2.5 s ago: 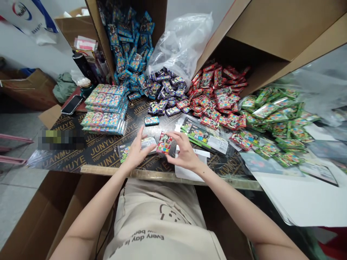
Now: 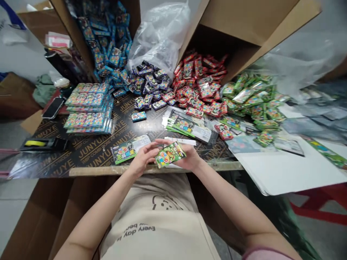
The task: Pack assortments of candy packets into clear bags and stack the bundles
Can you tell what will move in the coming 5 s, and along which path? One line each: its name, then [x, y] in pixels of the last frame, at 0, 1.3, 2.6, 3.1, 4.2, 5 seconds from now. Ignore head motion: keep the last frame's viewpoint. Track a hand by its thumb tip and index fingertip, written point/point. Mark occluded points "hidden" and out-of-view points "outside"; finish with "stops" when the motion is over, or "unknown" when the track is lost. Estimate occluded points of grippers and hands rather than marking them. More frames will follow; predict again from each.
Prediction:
clear bag with printed card: [131, 149] [136, 148] [148, 143] [145, 147] [147, 148] [149, 149]
green candy packet: [170, 155] [154, 155] [147, 133] [145, 137] hidden hidden
left hand: [161, 150]/[163, 144] [139, 157]/[137, 134] [135, 134]/[142, 135] [136, 132]/[138, 132] [143, 133]/[142, 135] [148, 139]/[151, 141]
right hand: [176, 146]/[156, 141] [156, 167]/[152, 139] [155, 121]/[161, 115] [152, 127]/[158, 117] [149, 134]/[150, 134] [181, 128]/[179, 127]

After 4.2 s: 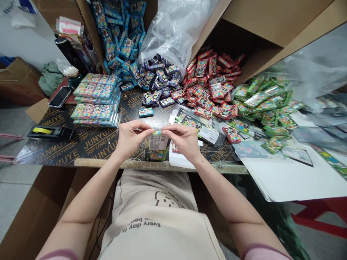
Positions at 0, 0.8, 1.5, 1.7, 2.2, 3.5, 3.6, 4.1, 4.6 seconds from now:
clear bag with printed card: [157, 144] [159, 145] [160, 146] [158, 145] [157, 147] [142, 139] [146, 143] [142, 147] [141, 149]
left hand: [155, 129]/[153, 131] [158, 136]/[161, 138] [160, 135]/[157, 138] [157, 134]/[155, 137] [159, 135]/[156, 136] [143, 126]/[146, 118] [144, 129]/[147, 127] [146, 139]/[140, 135] [144, 135]/[140, 134]
right hand: [161, 130]/[161, 131] [192, 127]/[189, 126] [189, 134]/[189, 136] [175, 127]/[177, 129] [154, 131]/[159, 133] [184, 133]/[184, 134] [183, 126]/[184, 128] [143, 129]/[148, 133] [138, 131]/[144, 132]

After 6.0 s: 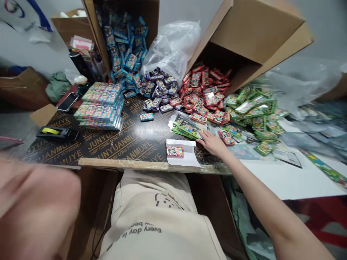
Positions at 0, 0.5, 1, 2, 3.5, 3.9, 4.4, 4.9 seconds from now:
clear bag with printed card: [193, 129] [204, 115] [155, 126] [141, 162] [154, 138] [149, 130] [152, 134] [152, 137]
right hand: [198, 139]/[198, 131] [212, 127]/[207, 136] [163, 145]/[154, 139] [145, 154]/[153, 152] [168, 114]/[158, 123] [158, 113]/[153, 120] [158, 118]/[154, 117] [155, 129]/[152, 128]

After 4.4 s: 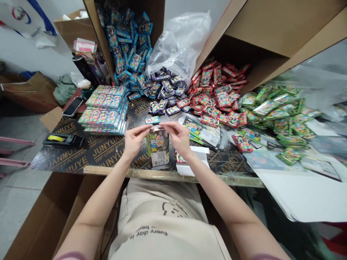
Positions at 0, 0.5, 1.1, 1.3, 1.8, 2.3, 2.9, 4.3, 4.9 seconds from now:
clear bag with printed card: [158, 147] [158, 152] [158, 155] [157, 153] [131, 155] [131, 153] [127, 148] [130, 149] [135, 150]
blue candy packet: [152, 120] [152, 120] [152, 120] [152, 120] [148, 122] [151, 131] [152, 136] hidden hidden
purple candy packet: hidden hidden hidden hidden hidden hidden hidden [154, 123] [159, 145]
purple candy packet: hidden hidden hidden hidden hidden hidden hidden [162, 110] [171, 121]
left hand: [150, 130]/[151, 124] [155, 140]/[151, 139] [157, 148]/[159, 148] [148, 144]/[150, 144] [123, 155]/[121, 147] [144, 160]/[149, 143] [143, 153]/[139, 127] [149, 153]/[146, 135] [150, 157]/[144, 131]
right hand: [165, 125]/[161, 124] [162, 140]/[159, 138] [168, 153]/[164, 150] [176, 130]/[163, 129] [149, 122]/[147, 117] [151, 139]/[153, 120] [154, 146]/[150, 127] [155, 129]/[150, 114] [158, 161]/[155, 137]

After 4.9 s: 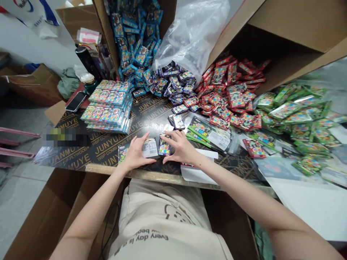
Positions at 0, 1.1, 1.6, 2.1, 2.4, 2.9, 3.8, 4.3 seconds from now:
clear bag with printed card: [138, 151] [146, 143] [142, 149] [135, 151] [137, 151] [144, 150] [149, 147] [138, 145]
red candy packet: hidden hidden hidden [162, 143] [167, 152] [168, 148] hidden hidden
left hand: [154, 159]/[149, 131] [161, 149]/[154, 126] [160, 154]/[157, 136] [159, 135]/[161, 141] [160, 146]/[159, 146] [155, 159]/[151, 134] [161, 154]/[163, 139] [151, 149]/[149, 135]
right hand: [162, 164]/[160, 138] [168, 133]/[162, 121] [190, 98]/[191, 89] [166, 155]/[167, 140] [167, 162]/[165, 142] [166, 158]/[167, 137] [266, 108]/[296, 103] [271, 114]/[282, 111]

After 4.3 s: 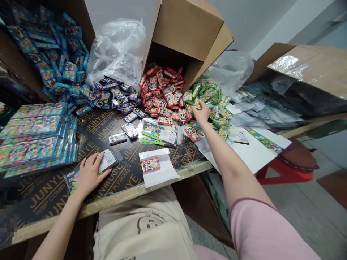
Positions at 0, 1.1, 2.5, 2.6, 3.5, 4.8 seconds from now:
clear bag with printed card: [92, 170] [84, 188] [89, 186] [89, 194] [103, 186] [108, 194]
green candy packet: [197, 105] [113, 186] [118, 171] [117, 180] [109, 163] hidden
left hand: [109, 168]/[104, 154] [121, 186]/[118, 180] [106, 192]/[93, 161] [107, 194]/[95, 161] [94, 159]/[102, 156] [107, 173]/[115, 168]
right hand: [191, 107]/[196, 103] [118, 205]/[112, 181] [120, 185]/[113, 154] [120, 194]/[109, 162] [113, 149]/[117, 139] [137, 153]/[131, 146]

